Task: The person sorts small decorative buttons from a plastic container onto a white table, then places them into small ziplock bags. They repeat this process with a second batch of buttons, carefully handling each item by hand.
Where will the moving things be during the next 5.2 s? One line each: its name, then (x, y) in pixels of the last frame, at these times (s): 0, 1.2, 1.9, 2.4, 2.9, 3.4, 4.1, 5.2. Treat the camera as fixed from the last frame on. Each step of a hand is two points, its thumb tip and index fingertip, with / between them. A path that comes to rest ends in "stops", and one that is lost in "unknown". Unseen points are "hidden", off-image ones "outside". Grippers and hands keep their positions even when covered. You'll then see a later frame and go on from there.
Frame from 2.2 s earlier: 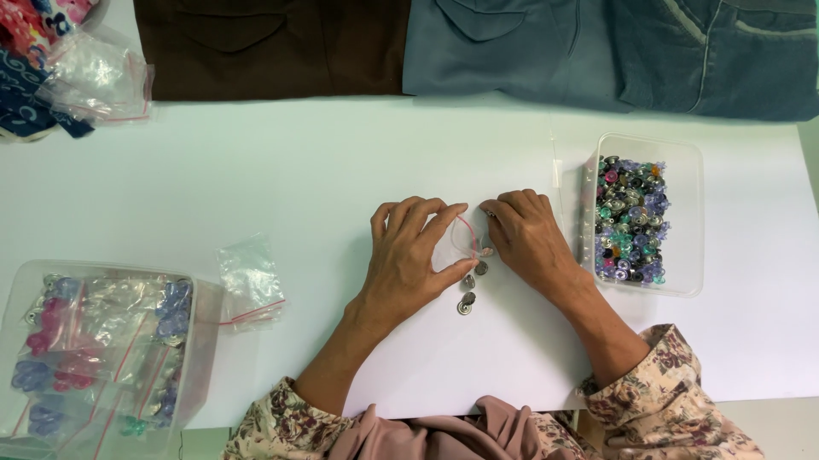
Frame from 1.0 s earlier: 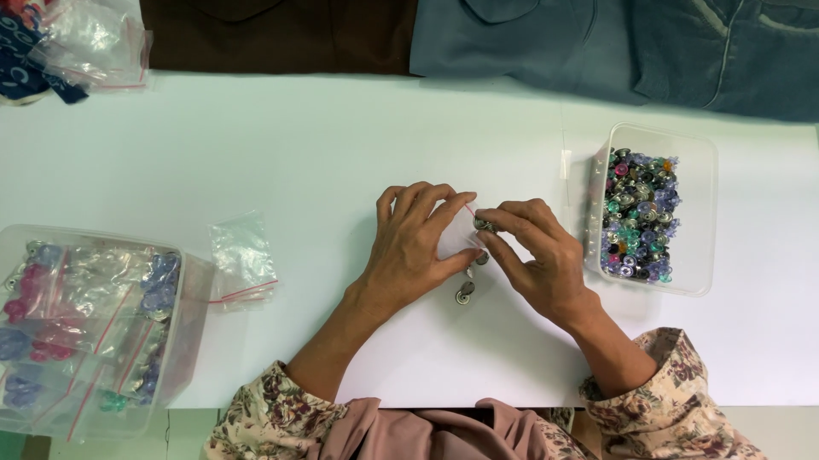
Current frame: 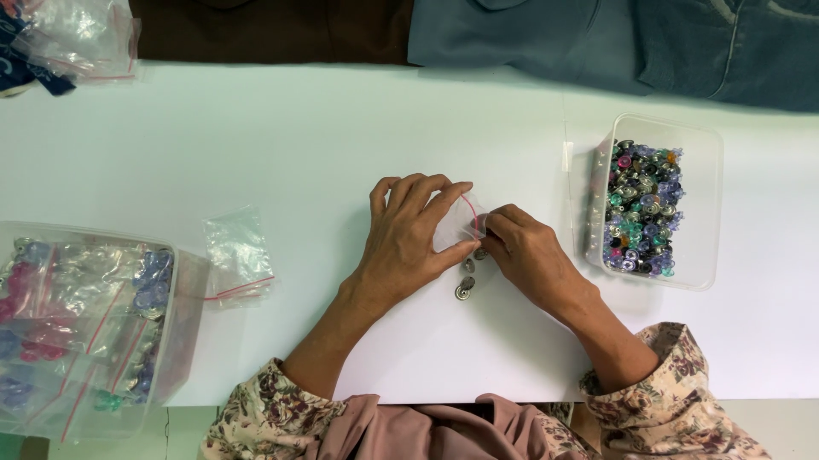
small ziplock bag with red seal: (458, 221) (448, 210) (457, 219) (462, 231) (436, 199) (446, 208) (473, 237) (483, 195)
pair of silver buttons: (473, 259) (473, 259) (490, 243) (470, 233) hidden hidden hidden hidden
pair of dark patterned metal buttons: (465, 287) (465, 287) (465, 287) (465, 287) (459, 292) (470, 273) (489, 241) hidden
left hand: (476, 242)/(469, 183) (465, 232)/(454, 171) (471, 241)/(464, 181) (481, 256)/(475, 200) (458, 220)/(441, 159) (467, 229)/(453, 166) (491, 260)/(487, 203) (469, 239)/(462, 184)
right hand: (486, 240)/(484, 230) (461, 274)/(467, 245) (486, 248)/(482, 236) (490, 235)/(480, 216) (463, 305)/(456, 287) (464, 293)/(457, 285) (497, 235)/(487, 233) (485, 214)/(484, 211)

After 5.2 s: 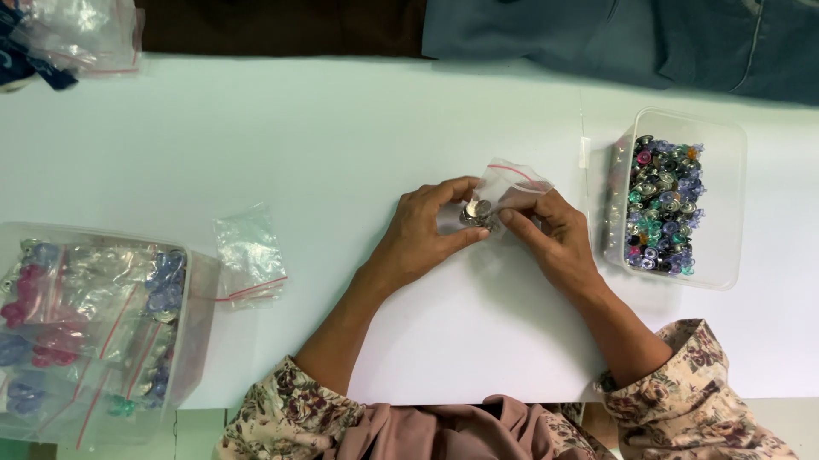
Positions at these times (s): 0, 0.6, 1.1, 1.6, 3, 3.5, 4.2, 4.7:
small ziplock bag with red seal: (500, 194) (509, 196) (479, 197) (481, 182) (498, 185) (493, 187) (493, 193) (503, 199)
left hand: (486, 239)/(479, 183) (492, 229)/(485, 190) (476, 215)/(471, 190) (472, 197)/(477, 208) (483, 214)/(480, 204) (484, 210)/(486, 209) (474, 198)/(483, 201) (489, 218)/(488, 220)
right hand: (502, 214)/(500, 211) (498, 204)/(494, 192) (497, 216)/(488, 190) (492, 219)/(485, 204) (510, 213)/(505, 212) (507, 212)/(505, 218) (513, 209)/(507, 207) (508, 216)/(502, 220)

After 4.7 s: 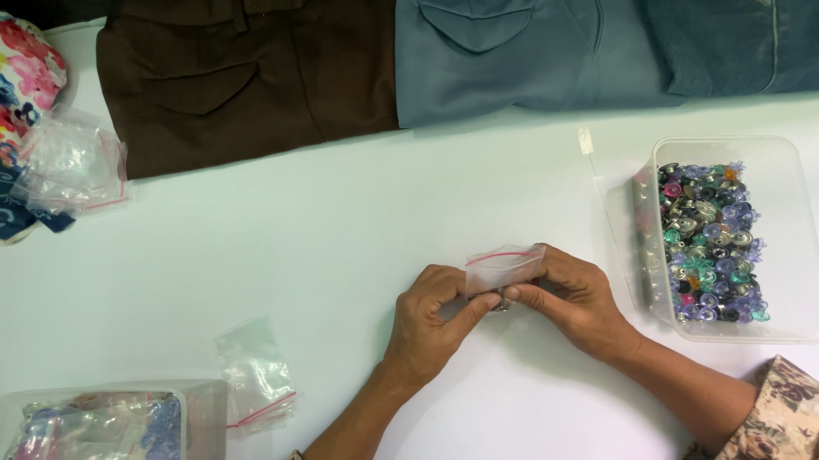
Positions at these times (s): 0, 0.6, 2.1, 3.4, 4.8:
small ziplock bag with red seal: (503, 273) (500, 276) (497, 283) (493, 289) (484, 317)
left hand: (491, 298)/(491, 300) (490, 300)/(491, 303) (483, 283)/(477, 296) (486, 295)/(475, 297) (484, 306)/(480, 308)
right hand: (513, 292)/(507, 296) (515, 291)/(509, 287) (490, 307)/(490, 303) (497, 299)/(497, 295) (505, 303)/(499, 295)

